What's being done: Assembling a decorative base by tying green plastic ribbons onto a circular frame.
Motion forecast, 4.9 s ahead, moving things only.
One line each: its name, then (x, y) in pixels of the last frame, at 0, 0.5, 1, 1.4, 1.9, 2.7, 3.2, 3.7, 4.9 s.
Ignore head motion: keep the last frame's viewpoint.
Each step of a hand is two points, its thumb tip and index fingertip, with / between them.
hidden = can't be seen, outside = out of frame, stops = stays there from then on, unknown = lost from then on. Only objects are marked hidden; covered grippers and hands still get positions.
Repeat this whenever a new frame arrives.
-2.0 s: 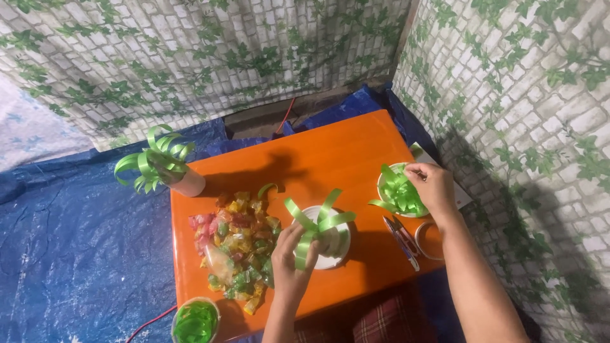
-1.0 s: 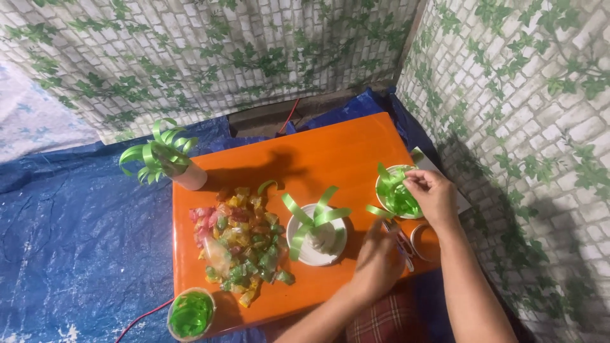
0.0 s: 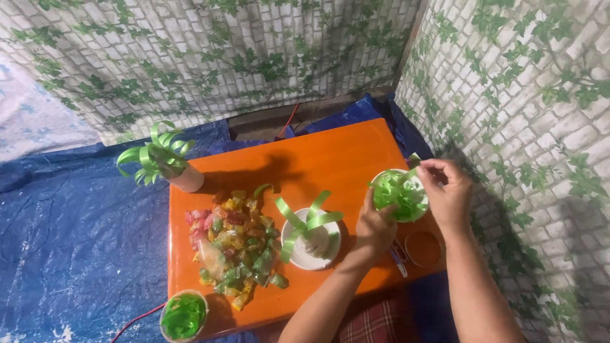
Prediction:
green ribbon strip: (408, 175) (397, 181) (390, 184) (384, 190) (371, 204) (335, 232) (331, 237) (334, 236) (335, 225)
curled green ribbon strip: hidden hidden (365, 200) (346, 193) (329, 183) stops
left hand: (388, 220)/(397, 210) (384, 216)/(386, 215) (384, 216)/(374, 219) (387, 224)/(369, 206) (363, 219)/(366, 218) (308, 258)/(292, 241) (311, 241)/(306, 226) (316, 239)/(310, 228) (316, 241)/(305, 230)
right hand: (417, 168)/(423, 164) (403, 176)/(406, 171) (397, 177)/(396, 174) (391, 184)/(391, 179) (379, 206)/(383, 200) (330, 235)/(325, 227) (326, 235)/(321, 228) (325, 239)/(325, 233) (323, 243)/(319, 239)

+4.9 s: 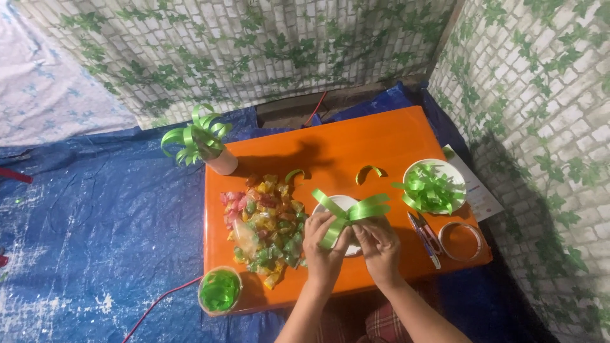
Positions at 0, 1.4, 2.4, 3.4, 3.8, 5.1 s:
paper cone topped with green ribbon leaves: (345, 221) (341, 220) (344, 220) (339, 205) stops
curled green ribbon strip: (368, 170) (368, 170) (368, 170) (368, 170) (368, 170) (373, 203)
left hand: (349, 228)/(338, 217) (341, 227)/(341, 218) (344, 229)/(343, 220) (336, 224)/(323, 195) (336, 229)/(325, 199) (332, 237)/(309, 215)
right hand: (356, 230)/(353, 227) (351, 224)/(348, 227) (352, 221)/(353, 217) (338, 227)/(344, 219) (375, 213)/(382, 178) (376, 193)/(380, 188)

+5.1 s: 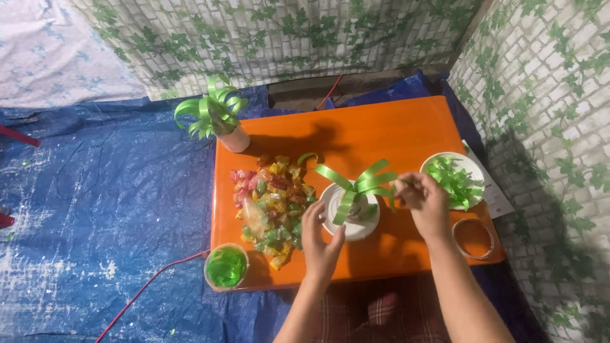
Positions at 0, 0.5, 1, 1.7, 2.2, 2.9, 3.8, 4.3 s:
curled green ribbon strip: (392, 194) (383, 230) (395, 194) (391, 182) (411, 191) (372, 187) (409, 180) (400, 170)
left hand: (343, 225)/(322, 201) (370, 241)/(364, 231) (359, 244)/(359, 234) (343, 241)/(341, 231) (338, 239)/(336, 229) (336, 238)/(333, 229) (340, 232)/(332, 217) (346, 233)/(335, 220)
right hand: (394, 185)/(399, 180) (378, 229)/(386, 226) (397, 188)/(399, 207) (386, 187)/(393, 183) (412, 190)/(416, 182) (361, 176)/(363, 172) (408, 183)/(415, 168) (366, 217)/(374, 207)

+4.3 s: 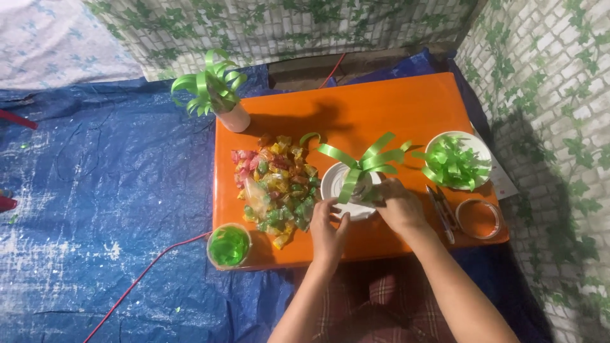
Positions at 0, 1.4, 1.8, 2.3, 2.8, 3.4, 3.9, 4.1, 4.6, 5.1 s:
left hand: (347, 215)/(336, 201) (356, 203)/(331, 173) (356, 203)/(331, 175) (358, 202)/(331, 173) (360, 199)/(332, 172) (360, 199)/(334, 173) (362, 203)/(332, 172) (354, 206)/(330, 173) (353, 199)/(329, 176) (353, 199)/(338, 187)
right hand: (368, 199)/(376, 188) (428, 177)/(433, 175) (419, 184)/(420, 180) (372, 199)/(376, 187) (364, 200)/(368, 187) (361, 195)/(364, 192) (367, 201)/(376, 180) (376, 199)/(377, 181) (377, 197)/(377, 192) (381, 201)/(383, 196)

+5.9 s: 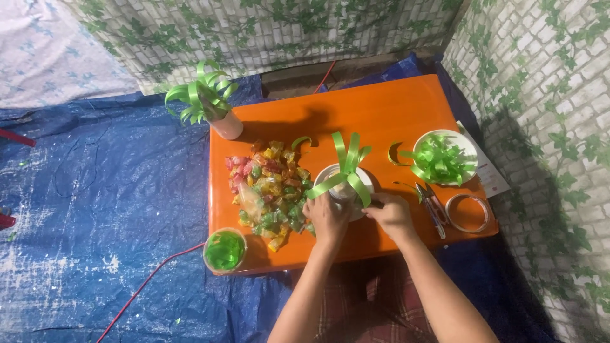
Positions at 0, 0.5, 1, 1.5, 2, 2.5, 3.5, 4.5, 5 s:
left hand: (347, 203)/(332, 190) (345, 204)/(331, 192) (347, 202)/(331, 190) (345, 201)/(332, 193) (349, 202)/(322, 175) (350, 202)/(323, 174) (347, 201)/(324, 176) (331, 206)/(317, 174) (322, 217)/(315, 194)
right hand: (363, 208)/(366, 199) (360, 202)/(365, 200) (356, 200)/(363, 198) (358, 201)/(366, 187) (353, 204)/(366, 196) (355, 201)/(364, 196) (357, 200)/(366, 198) (350, 200)/(366, 174) (355, 202)/(368, 180)

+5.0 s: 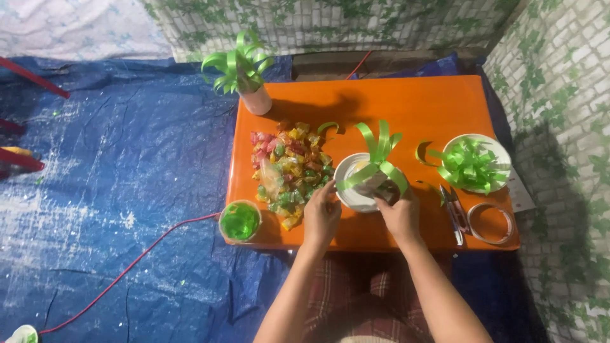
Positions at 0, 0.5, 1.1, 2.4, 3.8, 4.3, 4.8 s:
green wrapped candy: hidden (324, 204) (354, 206) (369, 205) (373, 202) (369, 204) (367, 200)
left hand: (338, 204)/(334, 180) (331, 222)/(326, 209) (354, 213)/(354, 201) (364, 211)/(366, 201) (368, 210)/(368, 201) (362, 210)/(362, 203) (355, 198)/(355, 195)
right hand: (374, 194)/(390, 173) (371, 213)/(392, 195) (360, 216)/(363, 204) (378, 209)/(376, 204) (376, 208)/(375, 201) (375, 207)/(377, 203) (386, 203)/(389, 203)

